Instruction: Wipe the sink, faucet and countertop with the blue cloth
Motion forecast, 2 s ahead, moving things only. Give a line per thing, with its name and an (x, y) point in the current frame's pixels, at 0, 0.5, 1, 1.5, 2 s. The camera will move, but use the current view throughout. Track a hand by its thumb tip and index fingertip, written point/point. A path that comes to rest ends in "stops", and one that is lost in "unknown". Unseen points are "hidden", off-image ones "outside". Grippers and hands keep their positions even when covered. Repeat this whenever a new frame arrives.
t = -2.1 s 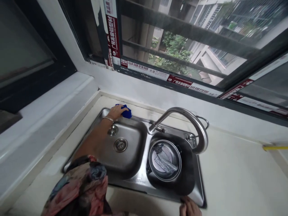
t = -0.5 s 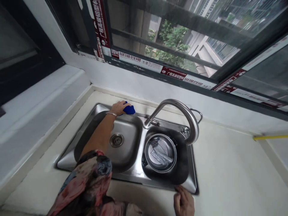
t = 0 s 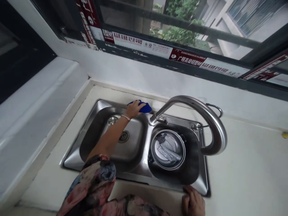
blue cloth: (142, 107) (155, 110) (136, 105) (144, 108) (158, 104)
left hand: (142, 113)/(146, 105) (152, 112)/(157, 108) (137, 113)/(138, 102) (147, 112)/(148, 106) (163, 104)/(164, 102)

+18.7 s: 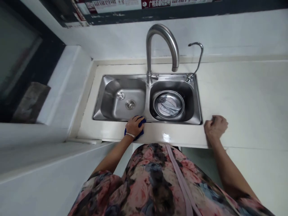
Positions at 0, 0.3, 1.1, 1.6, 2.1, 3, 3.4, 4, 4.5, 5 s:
blue cloth: (137, 127) (156, 127) (126, 130) (123, 130) (158, 126) (124, 126) (151, 125) (161, 126) (143, 132) (137, 152)
left hand: (142, 123)/(143, 118) (163, 124)/(165, 120) (129, 128)/(129, 121) (128, 127)/(127, 121) (165, 125)/(170, 120) (129, 122)/(131, 119) (158, 124)/(162, 121) (166, 126)/(172, 122) (149, 131)/(152, 125) (129, 152)/(129, 139)
right hand: (210, 122)/(212, 116) (211, 122)/(213, 116) (212, 122)/(215, 117) (212, 122)/(213, 116) (211, 122)/(213, 116) (211, 123)/(213, 116) (210, 123)/(213, 116) (210, 121)/(213, 116) (211, 122)/(214, 117) (199, 125)/(197, 120)

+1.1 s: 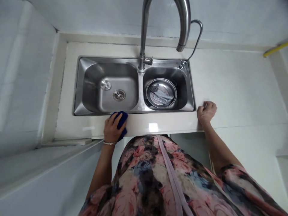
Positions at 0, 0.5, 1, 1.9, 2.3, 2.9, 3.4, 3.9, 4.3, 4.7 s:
blue cloth: (119, 125) (116, 124) (154, 116) (116, 120) (147, 116) (157, 116) (140, 125) (138, 146) (154, 155) (164, 148)
left hand: (124, 122)/(122, 114) (121, 121)/(119, 114) (161, 114)/(165, 109) (122, 116)/(124, 111) (154, 114)/(157, 111) (162, 116)/(168, 111) (146, 123)/(148, 115) (130, 148)/(127, 134) (147, 158)/(144, 143) (161, 153)/(150, 144)
right hand: (202, 108)/(204, 103) (201, 108)/(203, 102) (200, 108)/(202, 102) (201, 108)/(203, 102) (200, 109)/(203, 102) (200, 107)/(202, 102) (201, 108)/(203, 103) (191, 112)/(189, 107) (165, 140)/(154, 134) (166, 146)/(162, 141)

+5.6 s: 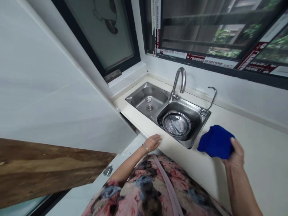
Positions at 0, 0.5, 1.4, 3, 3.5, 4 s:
blue cloth: (216, 142) (221, 148) (165, 137) (132, 112) (123, 102) (123, 108)
left hand: (162, 143)/(163, 141) (160, 139)/(162, 134) (136, 119)/(133, 116) unknown
right hand: (234, 139)/(229, 136) (213, 143)/(221, 138) (161, 134)/(162, 132) (129, 111)/(130, 108) (118, 102)/(118, 100) (118, 108)/(116, 107)

